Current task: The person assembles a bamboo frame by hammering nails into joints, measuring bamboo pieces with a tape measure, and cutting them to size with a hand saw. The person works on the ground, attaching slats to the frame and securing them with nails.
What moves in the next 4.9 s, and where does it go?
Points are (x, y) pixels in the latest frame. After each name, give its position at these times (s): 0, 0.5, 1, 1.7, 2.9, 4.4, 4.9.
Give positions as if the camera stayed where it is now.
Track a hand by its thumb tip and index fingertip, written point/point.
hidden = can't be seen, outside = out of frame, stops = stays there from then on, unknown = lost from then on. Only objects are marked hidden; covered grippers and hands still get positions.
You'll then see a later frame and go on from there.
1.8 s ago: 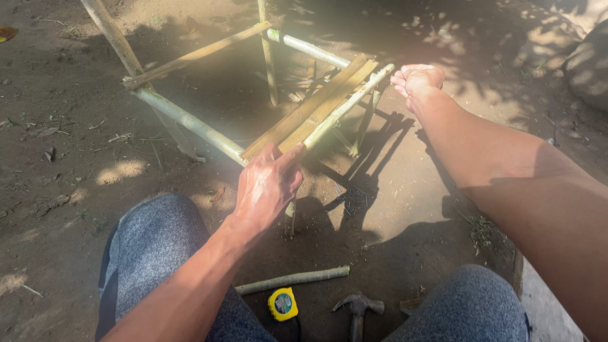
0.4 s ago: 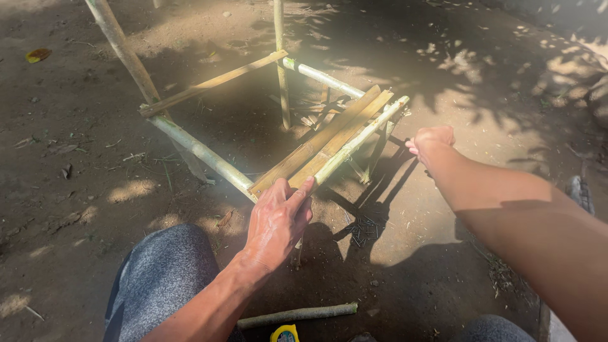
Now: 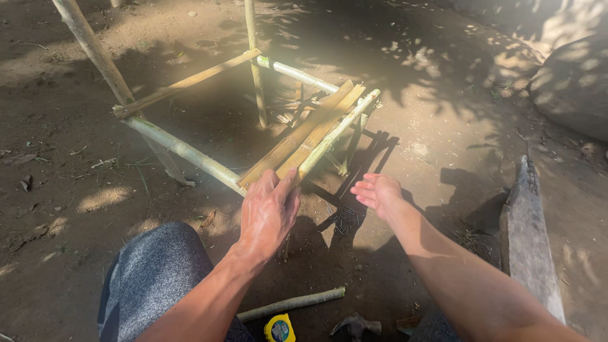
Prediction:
pale green bamboo stick: (335, 135) (334, 168) (356, 250) (377, 305) (383, 320) (382, 304) (391, 294)
yellow tape measure: (279, 330) (279, 330) (279, 330) (279, 330) outside outside outside
left hand: (297, 194)/(296, 169) (297, 217)/(296, 195) (315, 291)/(314, 279) (329, 335)/(321, 321) (338, 325)/(336, 336) (344, 315)/(334, 300) (363, 315)/(360, 326)
right hand: (374, 179)/(366, 177) (343, 162)/(334, 168) (359, 254)/(353, 255) (353, 330)/(354, 330) outside/(335, 336) outside outside

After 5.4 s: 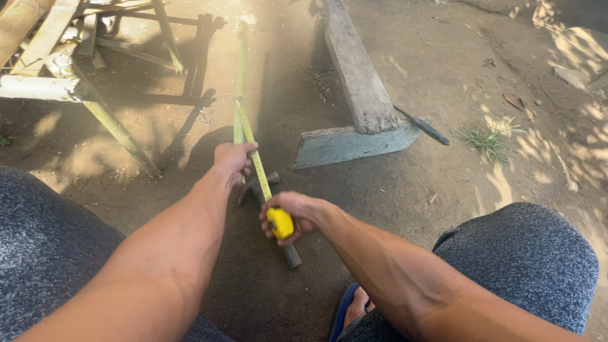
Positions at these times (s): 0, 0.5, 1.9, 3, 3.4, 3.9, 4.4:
pale green bamboo stick: (239, 106) (224, 101) (262, 121) (219, 104) (215, 105) (207, 118) (206, 102)
yellow tape measure: (279, 222) (281, 224) (280, 165) (260, 217) (260, 217) (281, 208) (270, 221)
left hand: (257, 144)/(254, 149) (246, 143)/(242, 149) (242, 166)/(253, 195) (215, 129)/(237, 137) (213, 131)/(235, 137) (209, 138)/(235, 157) (218, 127)/(241, 147)
right hand: (267, 203)/(264, 217) (269, 200)/(263, 214) (272, 139)/(262, 147) (249, 191)/(239, 211) (248, 189)/(238, 211) (275, 182)/(266, 202) (261, 183)/(263, 202)

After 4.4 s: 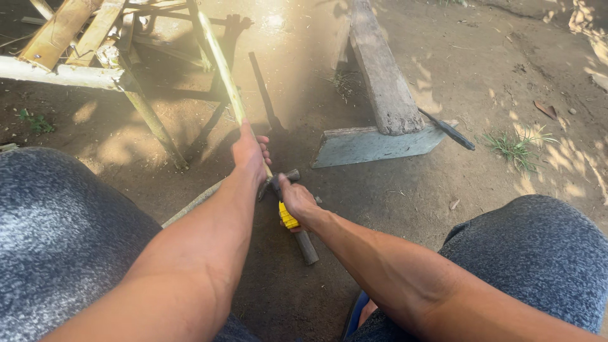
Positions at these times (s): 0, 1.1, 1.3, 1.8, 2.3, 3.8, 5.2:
pale green bamboo stick: (234, 97) (261, 85) (263, 73) (325, 93) (344, 104) (339, 112) (333, 109)
small black-handled hacksaw: (442, 125) (442, 125) (442, 125) (442, 125) (418, 115) (441, 99) (445, 103)
left hand: (243, 121)/(264, 141) (289, 117)/(288, 128) (300, 120)/(311, 106) (380, 114)/(397, 107) (394, 111)/(400, 101) (399, 111)/(400, 103) (410, 112)/(398, 110)
right hand: (282, 177)/(282, 196) (292, 113)/(287, 134) (304, 109)/(310, 125) (393, 110)/(389, 115) (430, 130)/(436, 126) (453, 116)/(451, 131) (457, 127)/(457, 142)

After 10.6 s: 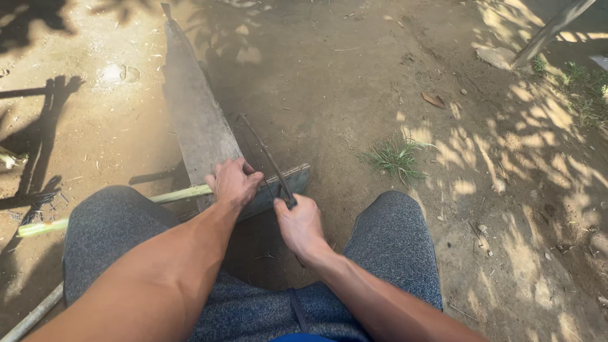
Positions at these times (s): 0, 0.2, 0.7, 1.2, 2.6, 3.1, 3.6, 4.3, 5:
small black-handled hacksaw: (273, 168) (275, 173) (271, 160) (269, 164) (276, 180) (269, 163) (272, 166) (275, 170) (272, 165)
right hand: (278, 200)/(284, 218) (283, 208)/(289, 225) (276, 192)/(281, 209) (274, 194)/(279, 211) (282, 213)/(287, 230) (274, 193)/(279, 209) (277, 197)/(281, 213) (279, 207)/(285, 224) (275, 195)/(280, 212)

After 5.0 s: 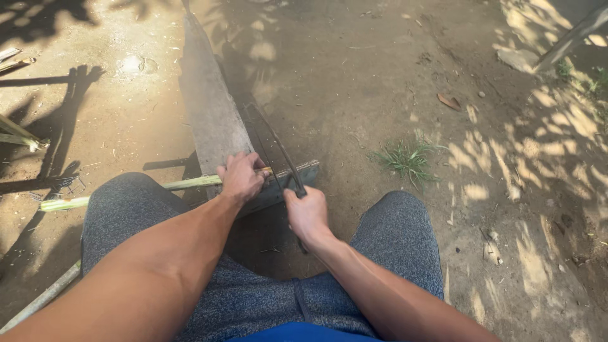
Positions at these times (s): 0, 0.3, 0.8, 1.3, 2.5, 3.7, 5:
small black-handled hacksaw: (283, 159) (290, 166) (282, 162) (276, 159) (288, 171) (282, 151) (289, 170)
right hand: (286, 188)/(290, 205) (292, 203)/(297, 219) (286, 196)/(290, 212) (281, 185)/(283, 199) (291, 206)/(295, 222) (278, 175)/(281, 189) (289, 202)/(294, 219)

